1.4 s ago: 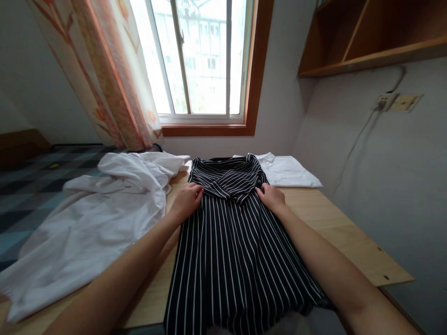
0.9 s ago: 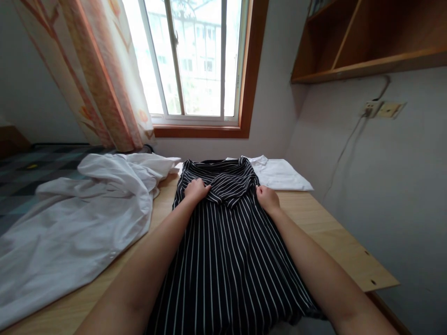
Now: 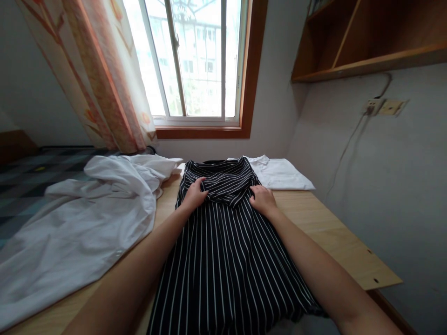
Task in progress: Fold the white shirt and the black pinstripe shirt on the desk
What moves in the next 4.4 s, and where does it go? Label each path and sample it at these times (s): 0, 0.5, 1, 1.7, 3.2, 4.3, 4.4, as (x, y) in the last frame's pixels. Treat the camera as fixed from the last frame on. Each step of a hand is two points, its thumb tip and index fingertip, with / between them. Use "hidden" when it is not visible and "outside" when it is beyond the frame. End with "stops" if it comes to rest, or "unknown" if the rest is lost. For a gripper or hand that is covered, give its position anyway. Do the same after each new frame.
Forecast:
left hand: (206, 191)/(205, 178) (214, 196)/(216, 187) (211, 199)/(215, 193) (209, 193)/(213, 191) (205, 185)/(207, 187) (206, 194)/(209, 190) (203, 189)/(205, 187)
right hand: (253, 197)/(250, 188) (252, 193)/(254, 195) (245, 201)/(240, 193) (245, 201)/(240, 202) (241, 202)/(234, 199) (248, 194)/(245, 197) (247, 195)/(245, 197)

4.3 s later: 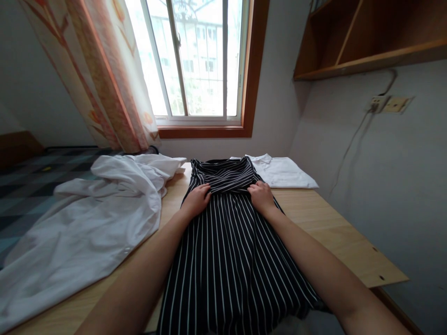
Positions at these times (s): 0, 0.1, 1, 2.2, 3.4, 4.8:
black pinstripe shirt: (230, 240) (230, 240) (230, 241) (229, 230) (236, 244) (237, 252)
left hand: (211, 192)/(213, 188) (207, 187)/(209, 185) (213, 197)/(213, 189) (209, 195)/(210, 190) (204, 191)/(205, 195) unknown
right hand: (252, 192)/(248, 195) (251, 194)/(248, 195) (250, 191)/(250, 183) (241, 163)/(242, 165) (237, 187)/(244, 187) (270, 203)/(264, 201)

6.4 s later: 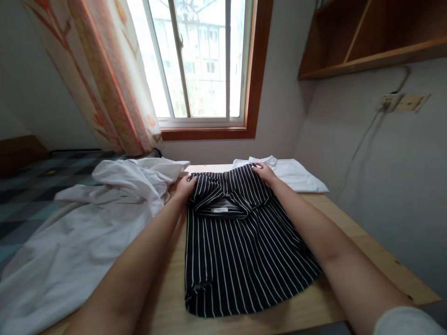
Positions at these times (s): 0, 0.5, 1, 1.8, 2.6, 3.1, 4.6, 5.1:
black pinstripe shirt: (241, 233) (242, 233) (244, 232) (246, 238) (247, 242) (246, 245) stops
left hand: (198, 177)/(198, 179) (204, 192)/(196, 195) (203, 204)/(201, 206) (206, 252)/(192, 269) (201, 272)/(185, 292) (201, 285)/(183, 305) (230, 232)/(226, 213) (231, 226)/(225, 212)
right hand: (252, 168)/(252, 164) (256, 190)/(263, 190) (283, 182)/(282, 179) (296, 223)/(294, 218) (308, 239)/(303, 233) (316, 245)/(328, 249) (250, 206)/(247, 192) unknown

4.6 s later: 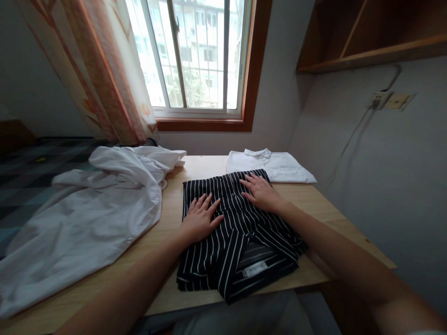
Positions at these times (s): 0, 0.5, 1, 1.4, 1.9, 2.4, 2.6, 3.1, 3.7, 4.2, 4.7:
black pinstripe shirt: (236, 228) (236, 228) (236, 228) (236, 228) (236, 228) (236, 228) (235, 229) (239, 228) (242, 242) (250, 239) (239, 228)
left hand: (223, 217)/(220, 201) (224, 211)/(219, 199) (223, 194)/(221, 185) (224, 193)/(219, 184) (215, 189)/(207, 183) (200, 186)/(190, 183) (198, 185)/(192, 184) (198, 185)/(188, 184) (189, 208)/(184, 202) (212, 307)/(221, 277) unknown

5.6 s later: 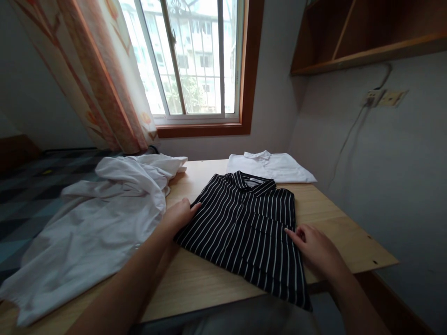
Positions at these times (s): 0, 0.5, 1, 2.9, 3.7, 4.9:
black pinstripe shirt: (244, 228) (247, 230) (250, 229) (264, 160) (267, 168) (270, 171)
left hand: (200, 203)/(190, 209) (206, 213)/(203, 221) (213, 212)/(215, 211) (237, 158)/(237, 154) (238, 172)/(235, 170) (169, 192)/(154, 179)
right hand: (287, 229)/(298, 242) (292, 217)/(296, 224) (296, 226)/(295, 208) (295, 156)/(295, 150) (298, 171)/(299, 166) (236, 220)/(228, 211)

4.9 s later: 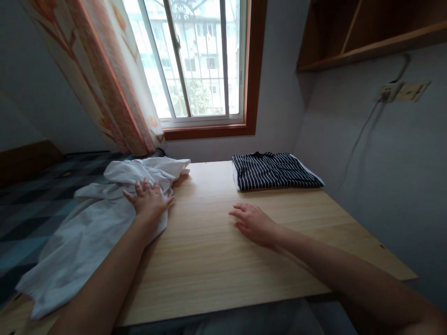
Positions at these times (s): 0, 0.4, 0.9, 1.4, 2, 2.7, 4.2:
crumpled white shirt: (112, 219) (112, 218) (110, 217) (148, 218) (168, 226) (178, 219) (169, 214)
left hand: (172, 194)/(158, 181) (159, 195)/(156, 197) (124, 177)/(130, 184) (220, 219)/(227, 218) (212, 214)/(214, 203) (187, 207)/(195, 200) (132, 180)/(126, 167)
right hand: (236, 223)/(229, 214) (227, 226)/(225, 214) (229, 228)/(227, 215) (233, 207)/(229, 218) (244, 196)/(244, 193) (262, 185)/(262, 183) (226, 223)/(222, 205)

